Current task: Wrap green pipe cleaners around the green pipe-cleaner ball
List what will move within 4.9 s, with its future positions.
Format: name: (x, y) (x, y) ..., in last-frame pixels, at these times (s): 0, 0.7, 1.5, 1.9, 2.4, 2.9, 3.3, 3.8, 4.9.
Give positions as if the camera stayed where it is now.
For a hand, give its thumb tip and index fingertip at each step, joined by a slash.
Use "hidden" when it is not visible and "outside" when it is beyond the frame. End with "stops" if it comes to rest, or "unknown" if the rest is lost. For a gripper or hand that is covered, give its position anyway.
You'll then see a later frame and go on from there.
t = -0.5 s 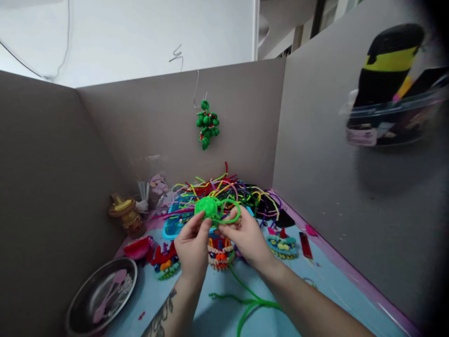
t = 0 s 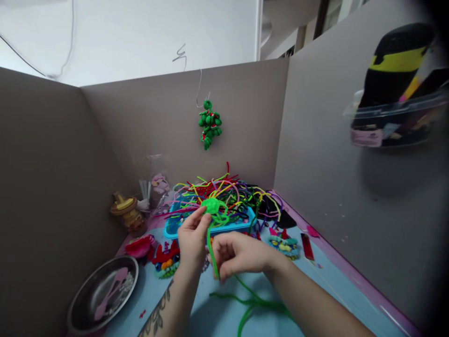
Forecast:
green pipe-cleaner ball: (213, 209) (221, 211) (220, 210) (221, 211) (222, 211) (215, 208) (212, 208) (219, 213) (222, 211)
left hand: (209, 214)/(205, 207) (222, 220)/(215, 210) (222, 220)/(215, 212) (222, 221)/(215, 213) (223, 222)/(217, 214) (215, 217)/(208, 210) (209, 213)/(203, 208) (211, 213)/(209, 208) (222, 219)/(211, 210)
right hand: (218, 280)/(218, 265) (232, 214)/(229, 217) (232, 213)/(234, 214) (231, 214)/(228, 215) (229, 215)/(228, 219) (221, 222)/(222, 210) (241, 212)/(239, 219) (231, 214)/(230, 209) (230, 210)/(233, 218)

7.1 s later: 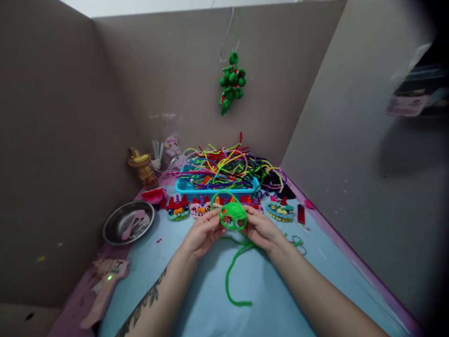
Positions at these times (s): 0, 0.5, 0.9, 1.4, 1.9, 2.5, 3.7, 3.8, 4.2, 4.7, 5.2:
green pipe-cleaner ball: (233, 215) (234, 223) (233, 222) (233, 221) (234, 228) (235, 228) (230, 226) stops
left hand: (223, 218)/(225, 209) (224, 223)/(223, 212) (231, 232)/(226, 210) (233, 236)/(222, 213) (235, 237)/(230, 218) (233, 237)/(229, 221) (235, 241)/(238, 241) (235, 241)/(237, 242) (233, 238)/(233, 241) (229, 234)/(231, 238) (231, 234)/(232, 231)
right hand: (240, 214)/(239, 210) (246, 219)/(245, 212) (244, 224)/(245, 213) (241, 228)/(244, 214) (241, 237)/(238, 217) (241, 238)/(238, 218) (237, 236)/(238, 222) (238, 236)/(238, 223) (240, 234)/(241, 225) (237, 234)/(239, 223) (237, 229)/(244, 221)

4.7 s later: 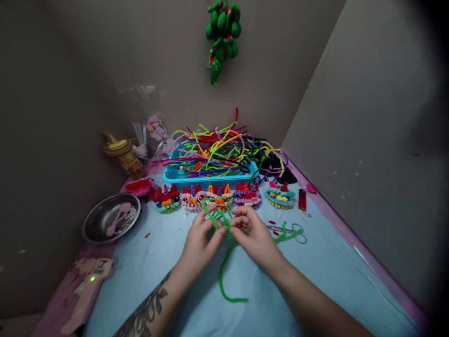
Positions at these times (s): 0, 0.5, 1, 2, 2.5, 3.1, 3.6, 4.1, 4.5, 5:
green pipe-cleaner ball: (221, 218) (222, 218) (237, 204) (228, 216) (222, 214) (224, 221) (224, 220) (225, 214) (224, 216) (220, 214)
left hand: (222, 229)/(224, 232) (223, 228)/(225, 225) (222, 221)/(218, 211) (215, 225)/(214, 225) (224, 233)/(227, 230) (224, 232)/(226, 233) (223, 232)/(226, 229) (220, 233)/(229, 221) (223, 236)/(229, 229) (220, 232)/(222, 230)
right hand: (231, 228)/(233, 215) (230, 223)/(238, 213) (249, 207)/(255, 204) (238, 221)/(251, 220) (233, 228)/(241, 230) (231, 226)/(246, 226) (231, 225)/(247, 225) (234, 232)/(239, 235) (233, 228)/(240, 228) (233, 233)/(227, 232)

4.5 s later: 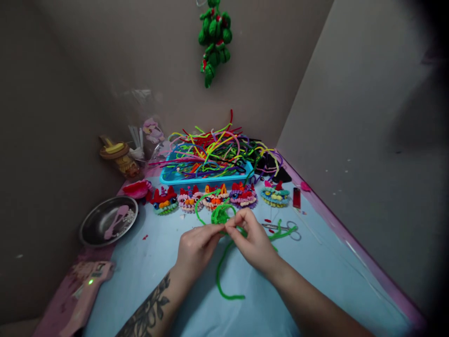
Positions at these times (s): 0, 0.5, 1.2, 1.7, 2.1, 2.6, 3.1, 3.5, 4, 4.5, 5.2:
left hand: (220, 235)/(225, 228) (216, 231)/(218, 229) (215, 231)/(218, 230) (216, 230)/(204, 229) (216, 229)/(204, 229) (216, 231)/(205, 229) (216, 228)/(203, 228) (214, 229)/(202, 226) (215, 229)/(205, 230) (216, 231)/(209, 231) (218, 235)/(209, 238)
right hand: (229, 227)/(236, 226) (229, 232)/(223, 230) (228, 232)/(218, 230) (226, 230)/(216, 228) (227, 228)/(220, 227) (225, 230)/(215, 228) (227, 230)/(218, 226) (224, 229)/(215, 228) (221, 230)/(220, 230) (227, 227)/(224, 231) (237, 218)/(236, 222)

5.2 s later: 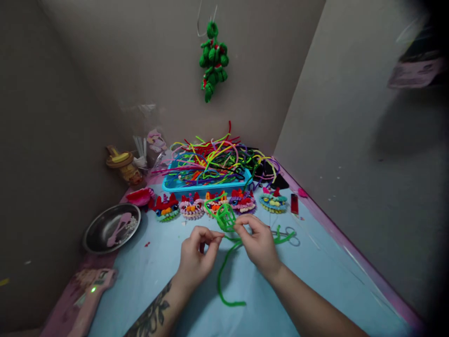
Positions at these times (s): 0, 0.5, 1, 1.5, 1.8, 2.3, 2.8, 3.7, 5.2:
green pipe-cleaner ball: (226, 218) (220, 221) (220, 222) (213, 222) (217, 225) (220, 223) (215, 225) (220, 229) (220, 229)
left hand: (218, 240)/(210, 243) (215, 227)/(213, 212) (214, 225)/(216, 216) (207, 225)/(209, 210) (208, 222)/(213, 214) (213, 223)/(210, 216) (208, 223)/(204, 211) (216, 229)/(210, 217) (218, 233)/(216, 226)
right hand: (236, 223)/(235, 228) (231, 223)/(234, 225) (231, 222)/(235, 229) (227, 226)/(227, 232) (229, 228)/(230, 218) (229, 226)/(233, 222) (229, 224)/(229, 217) (227, 230)/(228, 226) (229, 230)/(231, 230)

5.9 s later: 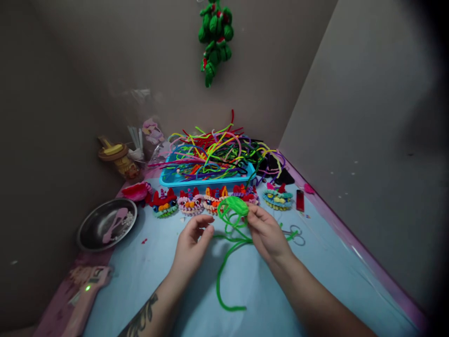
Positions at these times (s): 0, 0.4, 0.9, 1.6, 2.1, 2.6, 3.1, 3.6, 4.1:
green pipe-cleaner ball: (235, 209) (234, 210) (228, 219) (224, 221) (215, 223) (213, 218) (215, 220) stops
left hand: (213, 225)/(213, 220) (219, 230)/(219, 225) (214, 228)/(215, 237) (223, 238)/(221, 222) (217, 232)/(214, 226) (205, 223)/(202, 216) (213, 227)/(208, 221) (215, 229)/(211, 223) (217, 231)/(213, 225)
right hand: (247, 212)/(248, 218) (246, 214)/(243, 210) (240, 219)/(239, 225) (235, 227)/(235, 232) (230, 230)/(228, 227) (235, 222)/(232, 217) (240, 221)/(239, 219) (229, 232)/(229, 229) (232, 227)/(230, 226)

